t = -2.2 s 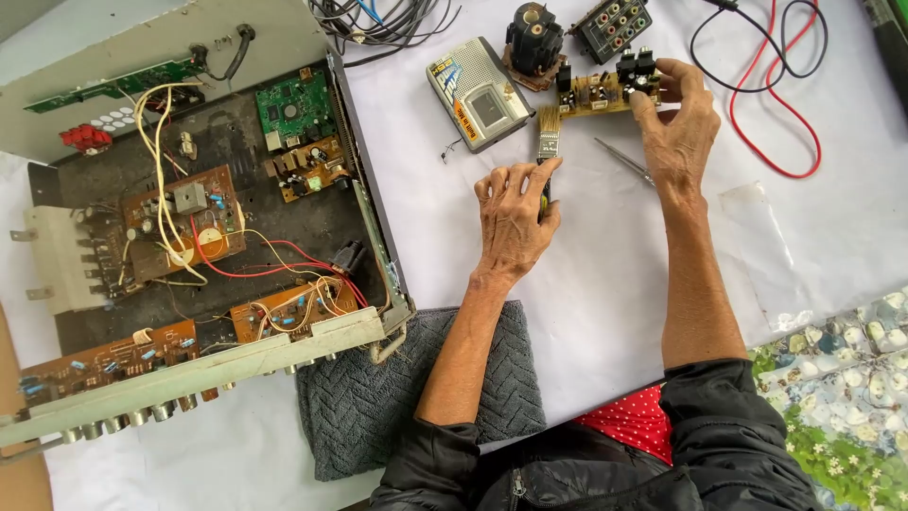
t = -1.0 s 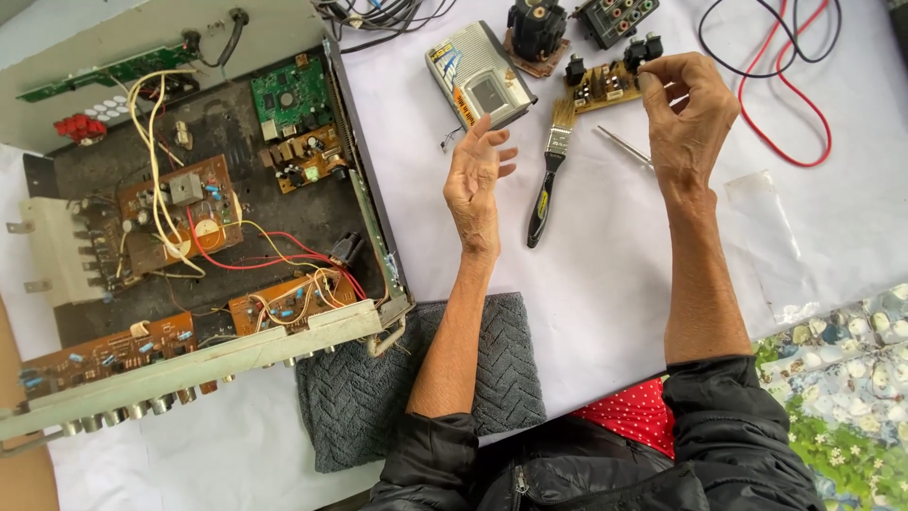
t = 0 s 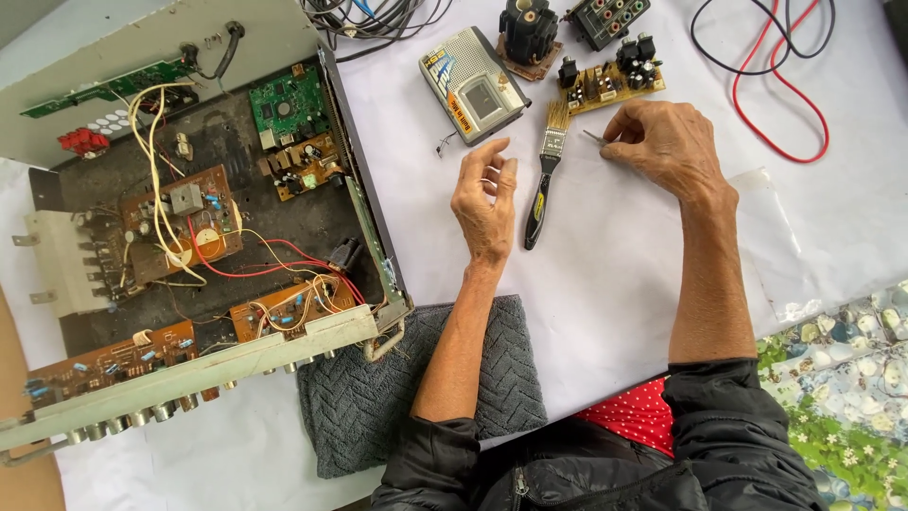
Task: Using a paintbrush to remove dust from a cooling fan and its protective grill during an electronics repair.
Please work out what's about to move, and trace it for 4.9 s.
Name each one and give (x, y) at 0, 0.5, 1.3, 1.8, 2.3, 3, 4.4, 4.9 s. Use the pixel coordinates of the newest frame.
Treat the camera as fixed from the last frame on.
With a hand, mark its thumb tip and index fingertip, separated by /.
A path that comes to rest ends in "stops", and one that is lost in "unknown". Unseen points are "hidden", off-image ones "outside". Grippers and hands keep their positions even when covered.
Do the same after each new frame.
black square fan grill: hidden hidden hidden outside outside outside outside (525, 80)
tester screwdriver with clear handle: (633, 160) (624, 156) (624, 162) (636, 170) (643, 161) (624, 177) stops
left hand: (512, 158)/(505, 142) (484, 157)/(483, 140) (501, 160)/(501, 145) (494, 161)/(495, 145) (492, 161)/(495, 145) (488, 162)/(492, 146) (492, 162)/(497, 147) (506, 164)/(491, 112)
right hand: (604, 155)/(608, 139) (595, 144)/(596, 131) (580, 145)/(577, 132) (599, 126)/(597, 115) (588, 146)/(590, 133) (593, 119)/(593, 111) outside (551, 158)/(550, 132)

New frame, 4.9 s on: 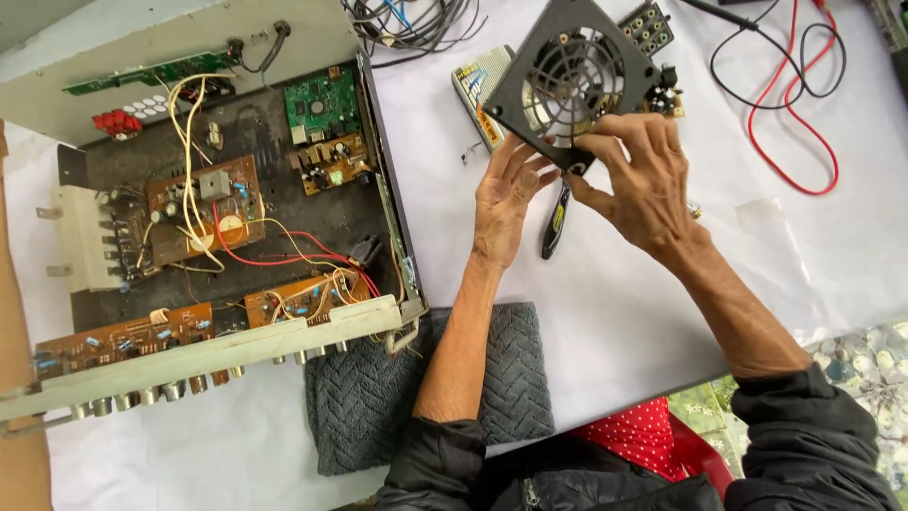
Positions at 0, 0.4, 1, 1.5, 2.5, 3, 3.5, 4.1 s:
paintbrush with black and grey handle: (565, 192) (565, 192) (565, 192) (565, 192) (679, 88) (645, 100) (621, 120) (610, 135)
black square fan grill: (572, 82) (535, 88) (505, 101) (495, 99) (570, 152) (575, 154) (571, 148) (562, 148)
left hand: (534, 169)/(521, 120) (524, 163)/(518, 128) (506, 160)/(499, 129) (493, 157)/(481, 131) (545, 176)/(553, 154) (550, 177)/(546, 144) (544, 174)/(534, 141) (540, 170)/(532, 146)
right hand: (574, 169)/(577, 142) (551, 167)/(546, 143) (558, 162)/(572, 130) (566, 208)/(540, 198) (716, 64)/(724, 57) (671, 80)/(682, 89) (639, 106)/(627, 108) (627, 118)/(615, 127)

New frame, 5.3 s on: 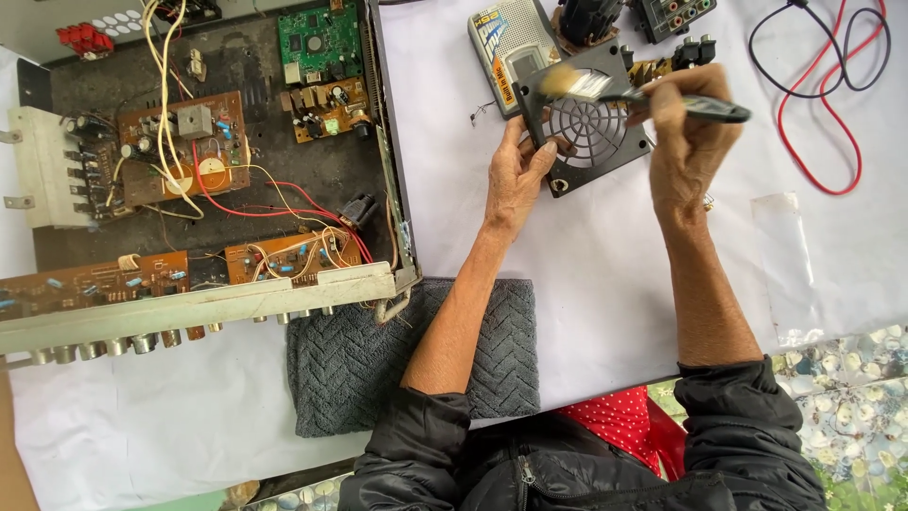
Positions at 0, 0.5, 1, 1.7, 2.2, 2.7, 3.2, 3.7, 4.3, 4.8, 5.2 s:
paintbrush with black and grey handle: (638, 97) (620, 109) (651, 85) (659, 96) (654, 113) (648, 124) (685, 109) (668, 125) (657, 138) (643, 130) (697, 105)
black square fan grill: (583, 119) (574, 117) (580, 114) (581, 112) (580, 112) (580, 109) (574, 106) stops
left hand: (553, 143)/(547, 115) (549, 139)/(541, 118) (549, 142)/(544, 115) (548, 137)/(545, 106) (546, 135)/(543, 107) (545, 136)/(543, 105) (542, 135)/(540, 103) (541, 133)/(538, 103) (539, 133)/(537, 103) (533, 128)/(533, 100) (533, 130)/(539, 107)
right hand: (660, 89)/(647, 94) (637, 107)/(625, 107) (671, 84)/(656, 83) (681, 81)/(674, 95) (673, 90)/(662, 111) (672, 91)/(653, 119) (714, 72)/(688, 111) (692, 87)/(667, 124) (671, 95)/(654, 136) (661, 95)/(644, 129) (731, 66)/(697, 107)

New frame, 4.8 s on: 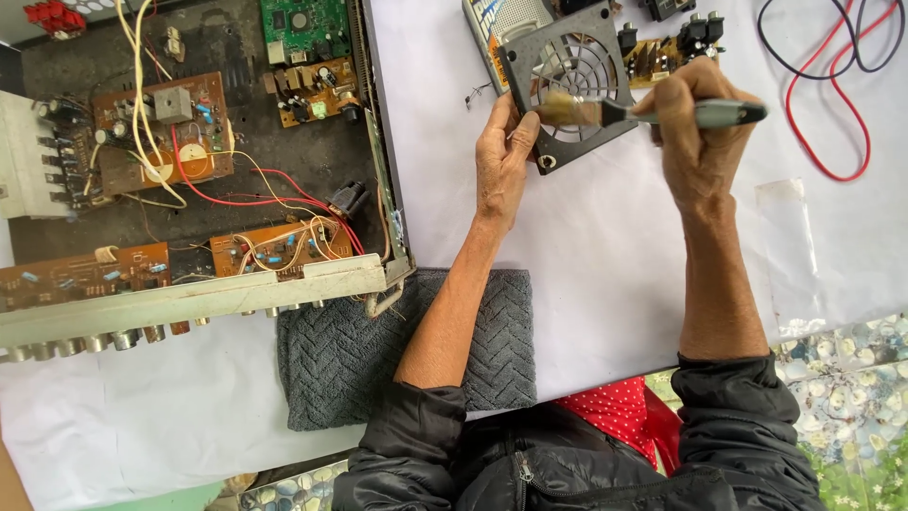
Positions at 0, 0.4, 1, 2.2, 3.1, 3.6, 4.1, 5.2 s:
paintbrush with black and grey handle: (647, 114) (705, 87) (700, 93) (664, 121) (734, 51) (693, 69) (581, 107) (656, 79)
black square fan grill: (570, 88) (568, 88) (568, 90) (566, 93) (577, 78) (577, 70) (539, 56) (569, 103)
left hand: (531, 112)/(532, 81) (532, 113)/(537, 89) (531, 115)/(536, 92) (530, 115)/(536, 93) (528, 112)/(540, 85) (521, 109)/(527, 81) (543, 129)/(543, 83) (528, 111)/(519, 76)
right hand: (668, 76)/(648, 113) (743, 44)/(704, 89) (739, 46)/(690, 91) (672, 81)/(676, 129) (723, 49)/(707, 31) (671, 50)/(668, 57) (562, 122)/(572, 114) (654, 64)/(647, 71)

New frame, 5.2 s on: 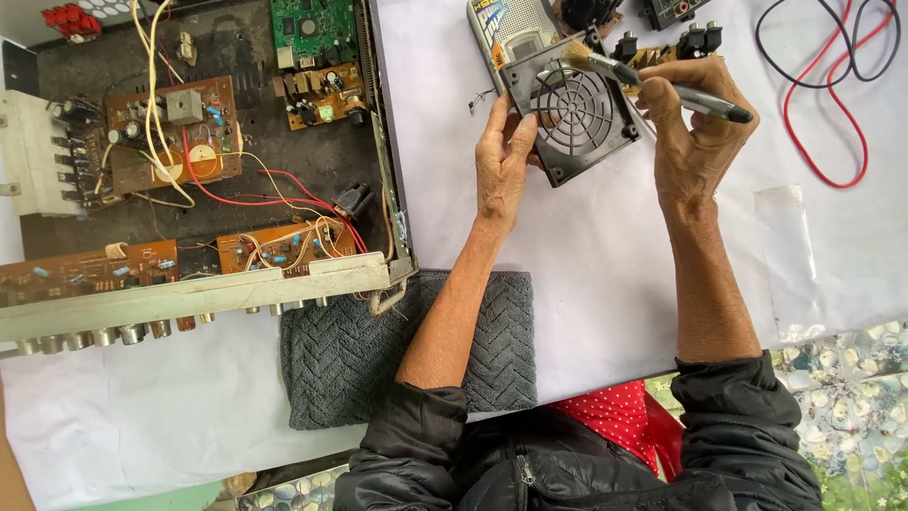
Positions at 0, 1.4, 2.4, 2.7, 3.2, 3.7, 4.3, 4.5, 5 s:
paintbrush with black and grey handle: (654, 85) (655, 86) (647, 127) (635, 125) (643, 122) (662, 103) (660, 106) (653, 109) (627, 125)
right hand: (652, 71)/(646, 78) (673, 62)/(656, 87) (655, 87)/(634, 129) (653, 86)/(636, 119) (660, 85)/(647, 119) (683, 70)/(661, 96) (679, 72)/(655, 102) (673, 74)/(649, 103) (643, 91)/(626, 121)

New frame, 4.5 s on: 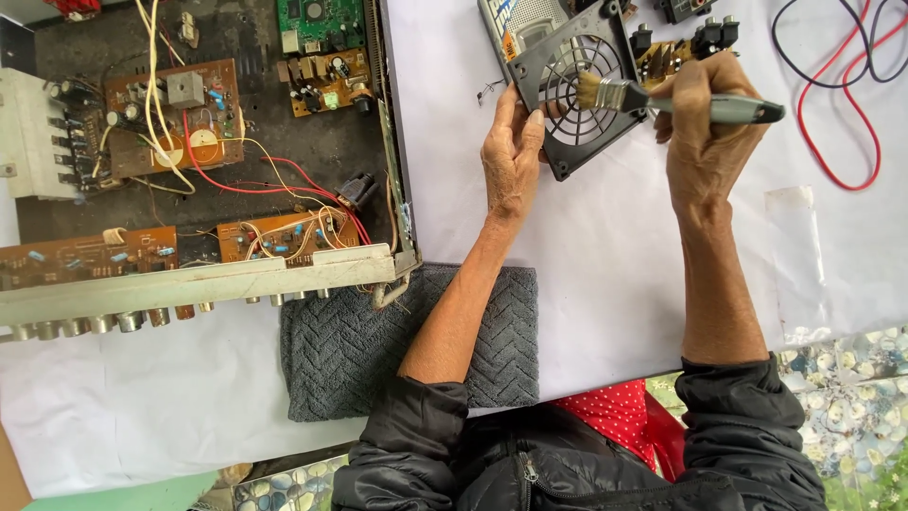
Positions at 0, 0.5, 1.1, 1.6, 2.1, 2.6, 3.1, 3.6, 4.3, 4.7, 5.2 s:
paintbrush with black and grey handle: (670, 102) (641, 118) (640, 107) (666, 97) (656, 116) (651, 116) (711, 87) (671, 85) (676, 97) (671, 95) (678, 98)
black square fan grill: (579, 91) (580, 93) (584, 94) (587, 93) (583, 93) (580, 90) (580, 90) (579, 99) (585, 106) (586, 101) (598, 109)
left hand: (538, 113)/(527, 74) (540, 114)/(529, 74) (544, 116)/(535, 78) (545, 116)/(533, 77) (545, 115)/(535, 77) (541, 114)/(529, 77) (539, 109)/(526, 71) (547, 116)/(520, 70) (555, 126)/(533, 78) (553, 126)/(517, 78) (569, 143)/(533, 92)
right hand: (692, 66)/(665, 96) (660, 83)/(641, 114) (660, 81)/(641, 107) (694, 66)/(660, 90) (668, 92)/(669, 129) (673, 74)/(646, 113) (741, 48)/(702, 79) (689, 60)/(662, 88) (703, 72)/(671, 91) (693, 68)/(664, 88) (709, 70)/(682, 81)

